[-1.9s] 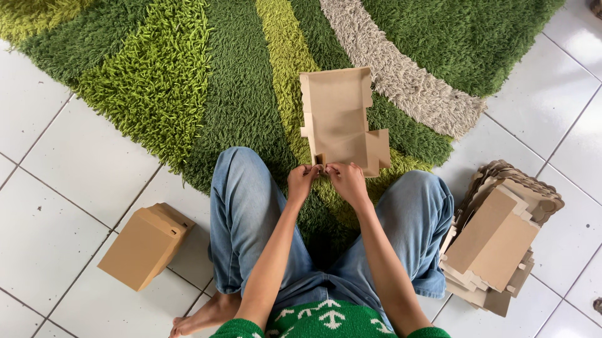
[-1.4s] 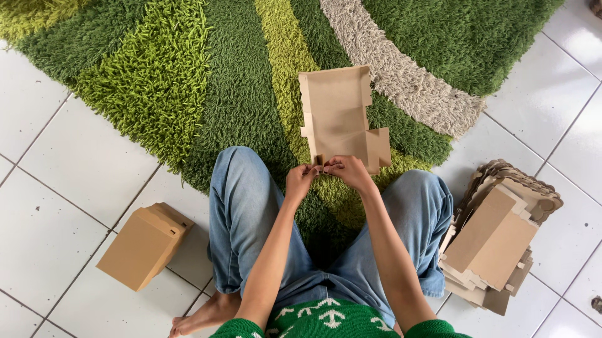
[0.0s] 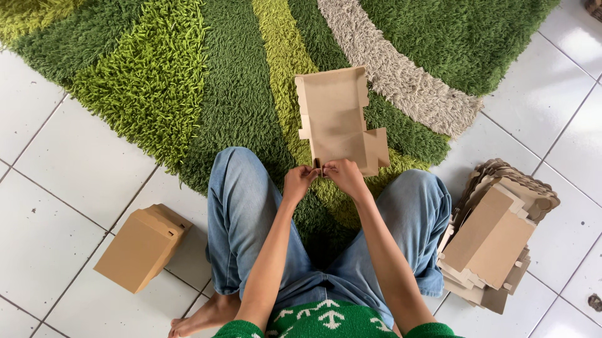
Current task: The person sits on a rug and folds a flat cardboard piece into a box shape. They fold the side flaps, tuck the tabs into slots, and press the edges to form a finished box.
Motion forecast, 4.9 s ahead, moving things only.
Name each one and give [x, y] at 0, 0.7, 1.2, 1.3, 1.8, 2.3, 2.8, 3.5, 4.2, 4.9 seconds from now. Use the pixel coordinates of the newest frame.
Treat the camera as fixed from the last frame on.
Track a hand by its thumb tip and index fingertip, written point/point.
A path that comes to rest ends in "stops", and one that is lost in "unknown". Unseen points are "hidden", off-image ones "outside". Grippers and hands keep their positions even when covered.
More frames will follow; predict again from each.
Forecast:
brown cardboard box with open scalloped lid: [335, 122] [335, 124] [335, 126] [335, 127] [334, 128] [335, 129] [333, 133] [332, 142] stops
left hand: [319, 167]/[318, 174] [316, 166]/[317, 173] [310, 164]/[310, 174] [316, 168]/[309, 172] [310, 172]/[307, 168] [314, 172]/[311, 168] [310, 174]/[308, 167] [337, 176]/[339, 163] [340, 169]/[354, 153] [362, 195]/[344, 188]
right hand: [322, 172]/[321, 170] [318, 171]/[319, 169] [316, 175]/[315, 176] [314, 176]/[316, 177] [315, 174]/[308, 169] [332, 165]/[329, 162] [363, 146]/[359, 138] [376, 159]/[374, 142] [357, 183]/[359, 176] [359, 179]/[357, 174]

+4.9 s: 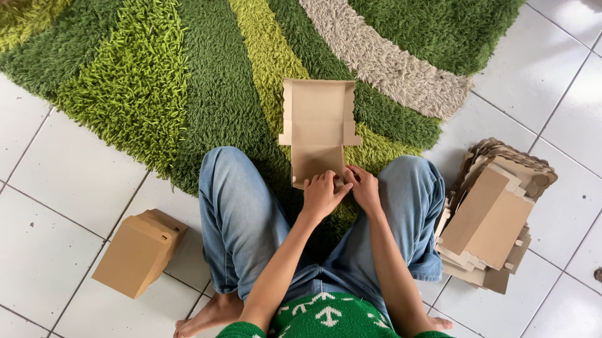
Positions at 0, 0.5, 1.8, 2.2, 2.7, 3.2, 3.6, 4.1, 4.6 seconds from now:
left hand: [350, 185]/[333, 180] [343, 183]/[336, 178] [343, 183]/[339, 184] [344, 182]/[339, 184] [340, 182]/[336, 182] stops
right hand: [348, 169]/[346, 165] [356, 168]/[353, 166] [349, 177]/[349, 179] [345, 183]/[343, 184] [343, 182]/[342, 187] [342, 179]/[342, 184] [345, 179]/[342, 182] stops

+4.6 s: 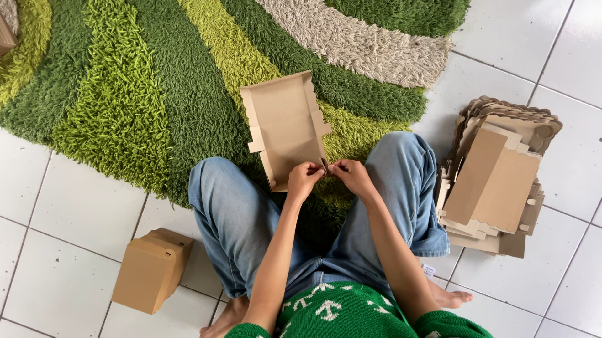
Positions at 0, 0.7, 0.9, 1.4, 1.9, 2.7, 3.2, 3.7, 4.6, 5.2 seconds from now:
left hand: [323, 170]/[321, 167] [323, 168]/[323, 167] [310, 163]/[311, 157] [270, 173]/[267, 168] [269, 171]/[268, 169] [277, 181]/[274, 171] [270, 152]/[258, 138] [281, 143]/[282, 142] [304, 150]/[309, 125] [319, 146]/[310, 122]
right hand: [333, 165]/[330, 170] [328, 170]/[333, 173] [324, 170]/[329, 169] [330, 170]/[332, 176] [329, 172]/[333, 176] [336, 171]/[339, 183] [323, 145]/[334, 121] [317, 140]/[316, 140] [326, 136]/[317, 129] [323, 128]/[326, 132]

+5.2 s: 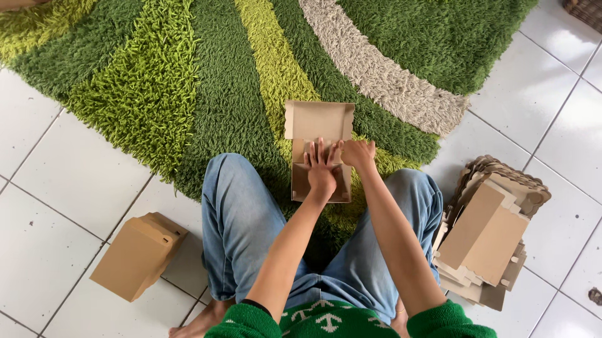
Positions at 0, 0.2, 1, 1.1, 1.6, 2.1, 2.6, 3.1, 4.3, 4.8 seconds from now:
brown cardboard box with open scalloped lid: [320, 151] [320, 151] [321, 151] [321, 151] [321, 151] [321, 152] [320, 152] [321, 152] [323, 158] [323, 163]
left hand: [338, 168]/[335, 144] [339, 167]/[334, 145] [328, 173]/[332, 147] [328, 173]/[332, 148] [316, 157]/[322, 145] [299, 161]/[297, 148] [298, 153]/[296, 144] [306, 167]/[300, 165] [292, 159]/[298, 158] [297, 148]/[294, 152]
right hand: [345, 152]/[346, 156] [341, 151]/[347, 158] [324, 163]/[336, 147] [325, 165]/[337, 148] [337, 170]/[338, 168] [303, 150]/[302, 146] [311, 152]/[301, 145] [305, 150]/[301, 145] [313, 153]/[305, 149] [346, 147]/[360, 143]

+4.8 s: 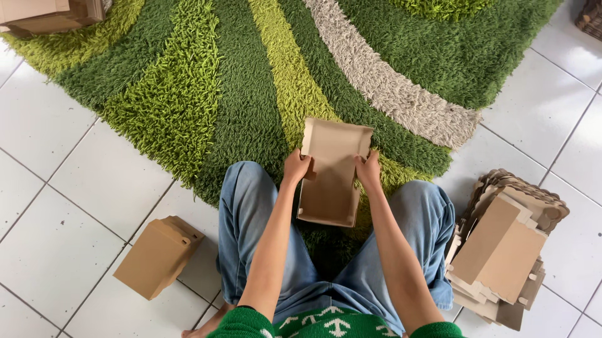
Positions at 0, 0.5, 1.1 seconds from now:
left hand: [307, 157]/[305, 160] [307, 156]/[302, 150] [306, 153]/[313, 145]
right hand: [355, 156]/[369, 153] [360, 157]/[373, 154] [353, 158]/[348, 150]

